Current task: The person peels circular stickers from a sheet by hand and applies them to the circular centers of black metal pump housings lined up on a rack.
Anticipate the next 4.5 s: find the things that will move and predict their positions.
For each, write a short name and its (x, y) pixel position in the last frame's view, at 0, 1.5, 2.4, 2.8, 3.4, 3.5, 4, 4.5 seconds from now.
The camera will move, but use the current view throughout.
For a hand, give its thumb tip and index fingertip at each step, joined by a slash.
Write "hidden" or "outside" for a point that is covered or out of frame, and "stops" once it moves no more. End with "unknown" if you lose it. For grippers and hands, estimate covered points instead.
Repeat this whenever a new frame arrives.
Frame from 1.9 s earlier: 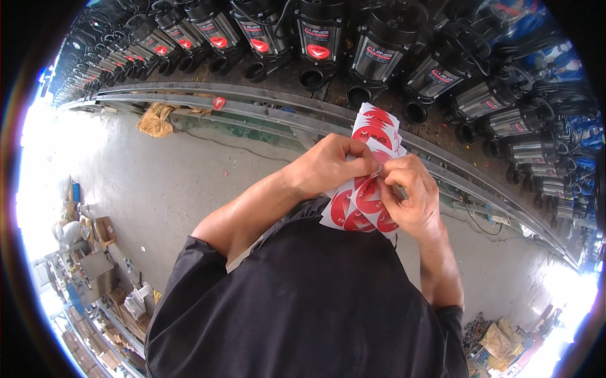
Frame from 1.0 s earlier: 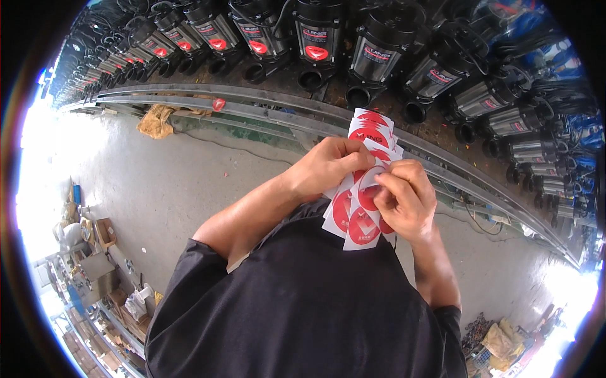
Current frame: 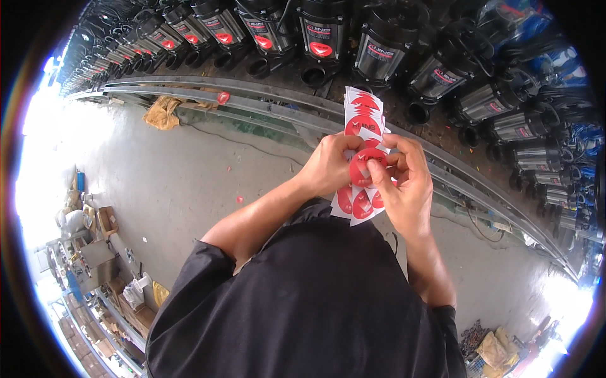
stack of red sticker sheets: (364, 146) (342, 196) (342, 192) (346, 184) (390, 184) (399, 191) (418, 198) (424, 167)
round red sticker: (367, 167) (371, 69) stops
round red sticker: hidden (362, 211) (362, 209) (370, 201) (411, 205) (415, 212) (422, 221) (428, 189)
left hand: (370, 166)/(365, 151) (339, 197)/(335, 199) (340, 194)/(337, 197) (342, 183)/(338, 187) (388, 170)/(387, 173) (398, 178)/(397, 178) (421, 200)/(419, 194) (427, 168)/(424, 167)
right hand: (375, 158)/(384, 140) (385, 77)/(388, 76) (384, 77)/(389, 75) (393, 90)/(404, 99) (414, 204)/(419, 188) (418, 214)/(428, 192) (427, 218)/(429, 209) (435, 184)/(434, 178)

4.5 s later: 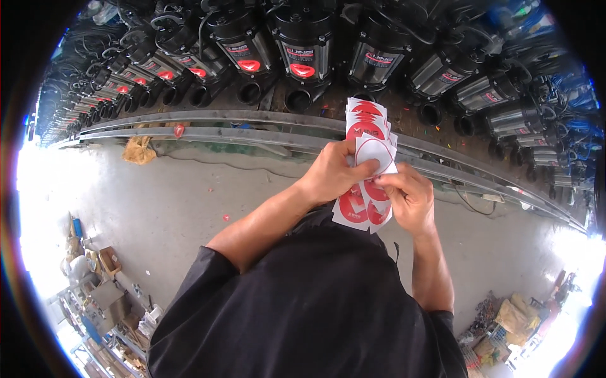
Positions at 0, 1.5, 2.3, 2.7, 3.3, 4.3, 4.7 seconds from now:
stack of red sticker sheets: (368, 164) (411, 176) (425, 170) (420, 166) (420, 177) (417, 178) (413, 179)
round red sticker: (377, 188) (425, 197) (425, 204) (423, 202) stops
left hand: (372, 166)/(371, 164) (411, 171)/(405, 181) (425, 179)/(410, 186) (419, 172)/(406, 184) (421, 177)/(411, 186) (418, 171)/(410, 179) (417, 171)/(407, 178)
right hand: (384, 181)/(380, 176) (421, 202)/(424, 177) (431, 197)/(434, 186) (427, 196)/(428, 185) (427, 195)/(427, 191) (426, 190)/(427, 184) (427, 195)/(424, 190)

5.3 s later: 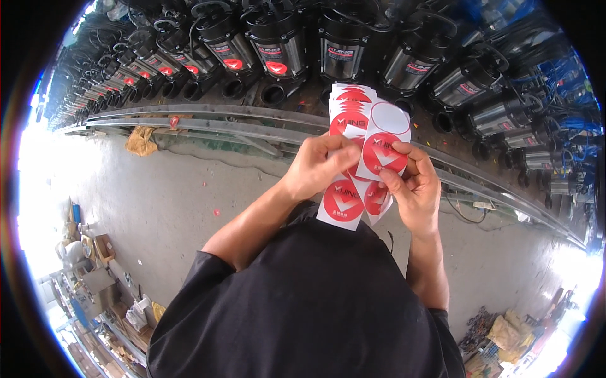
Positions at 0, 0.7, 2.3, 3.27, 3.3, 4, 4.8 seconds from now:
stack of red sticker sheets: (358, 156) (357, 161) (357, 159) (351, 169) (351, 169) (349, 164) (350, 171)
round red sticker: (384, 154) (378, 144) (375, 162) (374, 170) (374, 170) (371, 166) (374, 164)
left hand: (356, 152)/(356, 157) (354, 163)/(355, 158) (359, 188)/(360, 178) (353, 177)/(354, 172) (353, 178)/(355, 172) (358, 185)/(357, 177) (361, 181)/(356, 176)
right hand: (383, 172)/(393, 145) (386, 170)/(394, 143) (373, 189)/(377, 180) (361, 192)/(374, 168) (361, 192)/(374, 169) (368, 191)/(370, 177) (380, 178)/(380, 176)

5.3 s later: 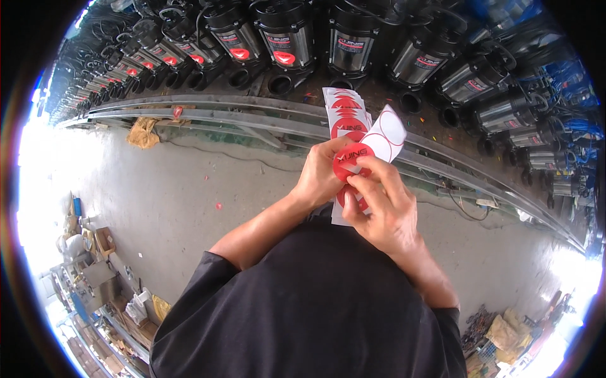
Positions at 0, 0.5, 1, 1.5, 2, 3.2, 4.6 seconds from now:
stack of red sticker sheets: (352, 146) (347, 151) (331, 191) (343, 191) (339, 191) (333, 173) (415, 169)
round red sticker: (353, 163) (350, 169) (356, 72) (348, 63) stops
left hand: (363, 161)/(363, 155) (355, 168)/(351, 158) (332, 195)/(329, 193) (347, 196)/(345, 196) (341, 196)/(340, 196) (335, 179)/(333, 180) (430, 192)/(436, 177)
right hand: (358, 187)/(357, 175) (370, 168)/(374, 167) (370, 78)/(372, 78) (361, 67)/(365, 65) (360, 68)/(363, 66) (376, 131)/(372, 140) (419, 197)/(414, 181)

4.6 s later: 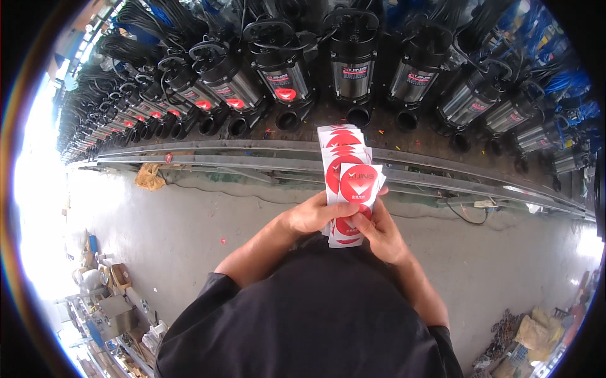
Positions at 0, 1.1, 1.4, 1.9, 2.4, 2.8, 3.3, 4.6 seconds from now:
stack of red sticker sheets: (348, 184) (359, 172) (372, 178) (384, 188) (378, 195) (380, 198) stops
left hand: (359, 205)/(374, 188) (363, 168)/(381, 161) (382, 179)/(385, 167) (389, 189)/(393, 175) (367, 182)/(350, 150) (376, 191)/(382, 186) (382, 202)/(379, 185) (384, 201)/(380, 187)
right hand: (358, 212)/(357, 197) (381, 144)/(386, 135) (390, 170)/(400, 175) (399, 183)/(406, 186) (411, 188)/(418, 170) (393, 200)/(398, 177) (392, 199)/(398, 185) (396, 196)/(396, 186)

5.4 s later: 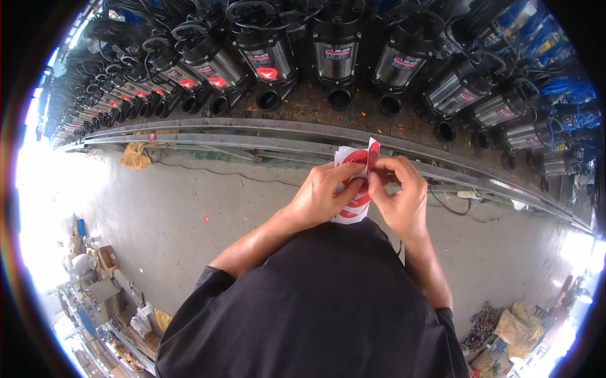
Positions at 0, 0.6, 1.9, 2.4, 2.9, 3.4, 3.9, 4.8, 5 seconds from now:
stack of red sticker sheets: (353, 183) (356, 181) (353, 170) (359, 171) (358, 166) (356, 169) (358, 179) stops
left hand: (358, 184)/(359, 169) (361, 182)/(362, 166) (362, 169)/(362, 161) (354, 166)/(357, 162) (359, 160)/(362, 156) (354, 160)/(359, 159) (357, 157)/(361, 166) (359, 162)/(363, 170) (361, 159)/(366, 168)
right hand: (374, 174)/(378, 170) (375, 174)/(382, 173) (370, 160)/(378, 162) (381, 151)/(391, 137) (372, 162)/(381, 138) (371, 163)/(374, 151) (366, 177)/(363, 164) (368, 179)/(363, 171) (370, 178)/(363, 170)

